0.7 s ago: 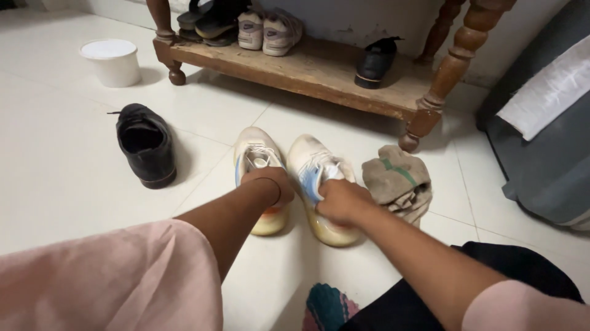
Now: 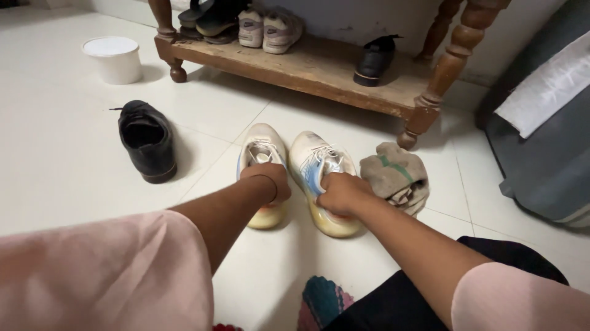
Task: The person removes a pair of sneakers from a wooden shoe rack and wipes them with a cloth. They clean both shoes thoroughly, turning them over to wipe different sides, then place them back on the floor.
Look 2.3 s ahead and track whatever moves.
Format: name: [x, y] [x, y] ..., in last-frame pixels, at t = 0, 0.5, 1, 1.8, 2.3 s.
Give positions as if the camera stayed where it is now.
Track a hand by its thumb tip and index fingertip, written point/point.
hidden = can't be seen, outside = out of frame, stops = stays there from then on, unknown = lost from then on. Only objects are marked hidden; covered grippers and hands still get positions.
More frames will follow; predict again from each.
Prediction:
white and blue sneaker with yellow sole: [264, 175] [257, 166] [246, 166] [260, 163] [259, 156]
white and blue sneaker with yellow sole: [324, 182] [323, 181] [322, 181] [313, 173] [312, 174]
left hand: [279, 191]/[276, 190] [265, 194]/[256, 179] [251, 187]/[241, 178] [271, 164]/[261, 177] [269, 161]/[254, 165]
right hand: [319, 202]/[323, 193] [315, 200]/[322, 192] [313, 197]/[322, 192] [301, 181]/[309, 177] [302, 181]/[307, 180]

